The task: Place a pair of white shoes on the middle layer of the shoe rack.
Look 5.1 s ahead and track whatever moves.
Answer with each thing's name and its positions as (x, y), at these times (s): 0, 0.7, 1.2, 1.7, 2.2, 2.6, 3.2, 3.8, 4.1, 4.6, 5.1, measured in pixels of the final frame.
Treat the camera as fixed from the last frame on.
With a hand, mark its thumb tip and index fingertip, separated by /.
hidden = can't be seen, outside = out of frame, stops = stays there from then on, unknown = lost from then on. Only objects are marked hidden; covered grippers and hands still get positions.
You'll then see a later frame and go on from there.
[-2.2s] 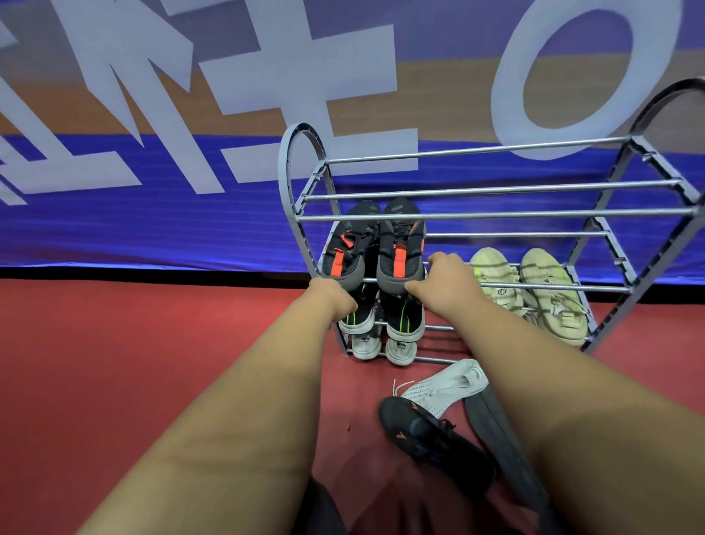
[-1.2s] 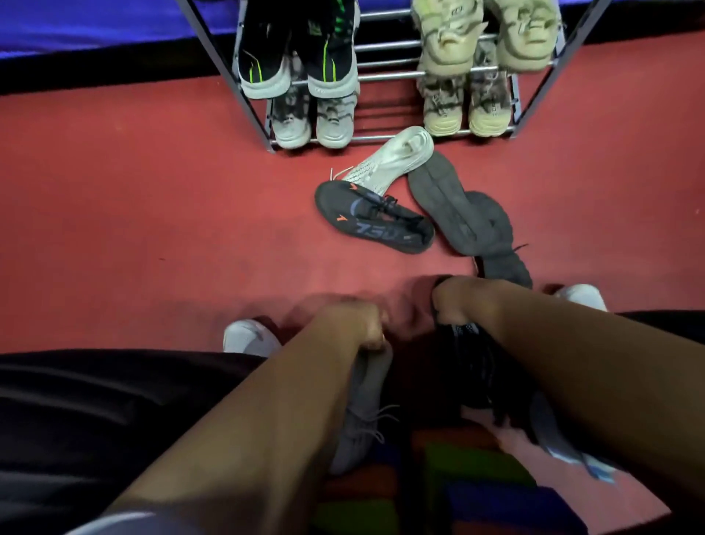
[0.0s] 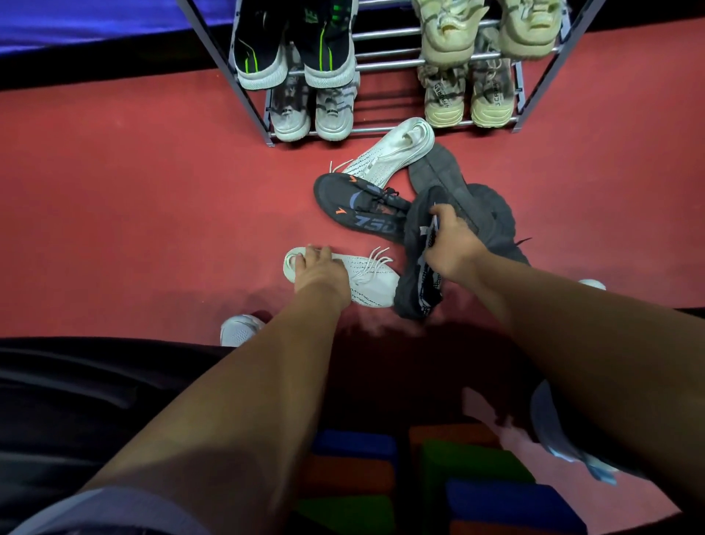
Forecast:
white knit sneaker: (347, 278) (339, 261) (350, 294) (335, 272) (297, 220) (297, 221) (301, 212) (327, 65) outside outside outside
white knit sneaker: (391, 153) (391, 153) (391, 153) (391, 153) (381, 155) (383, 156) (396, 151) (493, 35) outside outside outside
left hand: (333, 289)/(331, 262) (335, 273)/(313, 272) (324, 267)/(309, 264) (306, 267)/(308, 272) (345, 245)/(285, 246) (343, 253)/(290, 251) (334, 245)/(305, 239) (344, 136)/(316, 124) outside outside outside
right hand: (428, 253)/(436, 219) (423, 258)/(432, 251) (415, 214)/(437, 205) (413, 176)/(412, 153) (412, 159)/(393, 119) (420, 149)/(404, 127) (408, 172)/(427, 125) (529, 26)/(567, 27) outside outside outside

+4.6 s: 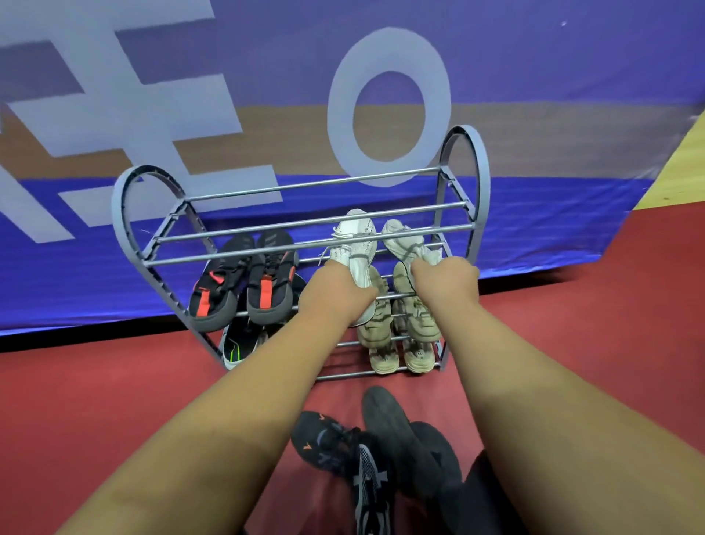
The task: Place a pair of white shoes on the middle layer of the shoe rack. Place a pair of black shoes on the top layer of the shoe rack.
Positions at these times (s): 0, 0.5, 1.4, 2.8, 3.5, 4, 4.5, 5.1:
white knit sneaker: (355, 252) (370, 249) (378, 260) hidden hidden hidden hidden hidden
black shoe with small orange ticks: (328, 442) (328, 442) (328, 442) (328, 442) (328, 442) (328, 442) (346, 428) (313, 430)
black shoe with small orange ticks: (399, 439) (399, 439) (399, 439) (399, 439) (376, 442) (372, 447) (392, 433) (383, 430)
black sneaker with white pattern: (372, 488) (372, 488) (372, 488) (372, 488) (366, 498) (356, 505) (271, 494) (271, 494)
left hand: (376, 286)/(349, 285) (397, 279)/(371, 280) (374, 301)/(364, 280) (341, 476)/(334, 451) (344, 450)/(346, 449) (334, 451)/(340, 446) (346, 456)/(347, 433) (341, 461)/(291, 452)
right hand: (422, 261)/(441, 275) (412, 265)/(444, 264) (422, 280)/(437, 265) (358, 471)/(395, 456) (380, 488)/(396, 467) (370, 471)/(386, 459) (398, 482)/(411, 452) (375, 477)/(401, 445)

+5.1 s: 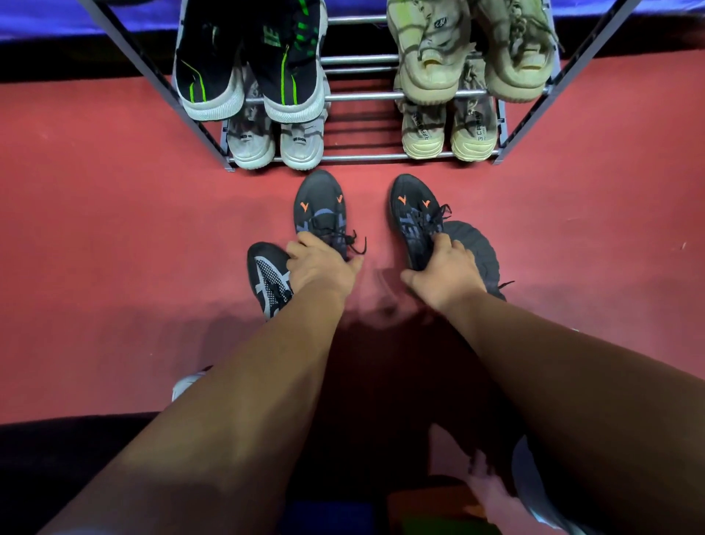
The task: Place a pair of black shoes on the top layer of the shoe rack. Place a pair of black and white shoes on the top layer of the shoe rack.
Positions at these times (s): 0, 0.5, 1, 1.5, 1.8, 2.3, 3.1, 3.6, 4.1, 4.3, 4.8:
black shoe with small orange ticks: (323, 221) (315, 227) (104, 185) hidden hidden outside outside outside outside stops
black shoe with small orange ticks: (419, 224) (412, 216) (405, 148) outside outside outside outside outside outside stops
black sneaker with white pattern: (271, 281) (271, 281) (271, 281) (271, 281) (271, 281) (271, 281) (271, 281) (271, 281) (271, 281) (271, 281) (283, 296)
black sneaker with white pattern: (477, 259) (477, 259) (477, 259) (477, 259) (477, 259) (477, 259) (477, 259) (477, 259) (477, 259) (475, 264) (471, 274)
left hand: (359, 254)/(297, 240) (344, 240)/(319, 242) (210, 183)/(187, 185) unknown
right hand: (403, 274)/(436, 244) (405, 259)/(432, 234) (398, 166)/(438, 163) unknown

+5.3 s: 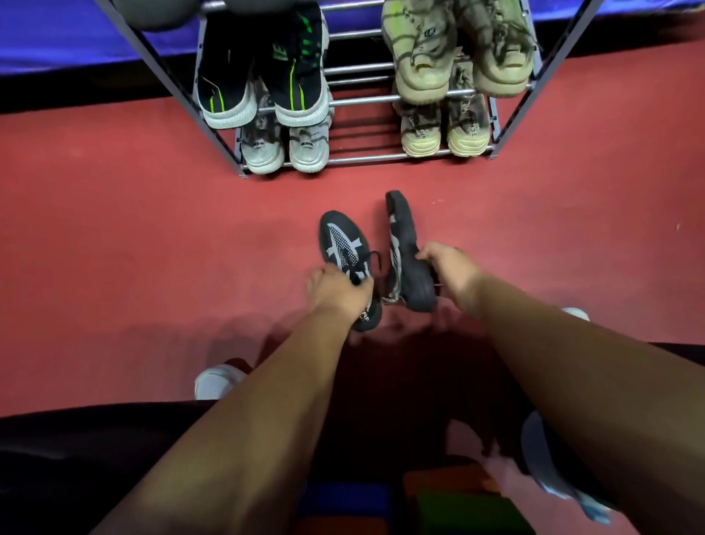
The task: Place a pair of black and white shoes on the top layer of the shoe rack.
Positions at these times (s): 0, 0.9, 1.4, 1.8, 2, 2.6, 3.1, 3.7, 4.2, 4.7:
black sneaker with white pattern: (349, 265) (292, 263) (290, 257) (286, 253) (293, 252) outside hidden outside outside outside
black sneaker with white pattern: (405, 252) (348, 264) (347, 255) (348, 247) (352, 232) (420, 2) outside outside outside outside
left hand: (370, 277)/(339, 274) (328, 302)/(274, 301) (324, 298)/(275, 293) (314, 295)/(281, 288) (308, 282)/(294, 279) outside unknown
right hand: (415, 258)/(411, 266) (336, 313)/(372, 260) (334, 315)/(364, 249) (345, 296)/(369, 235) (353, 263)/(374, 220) outside unknown

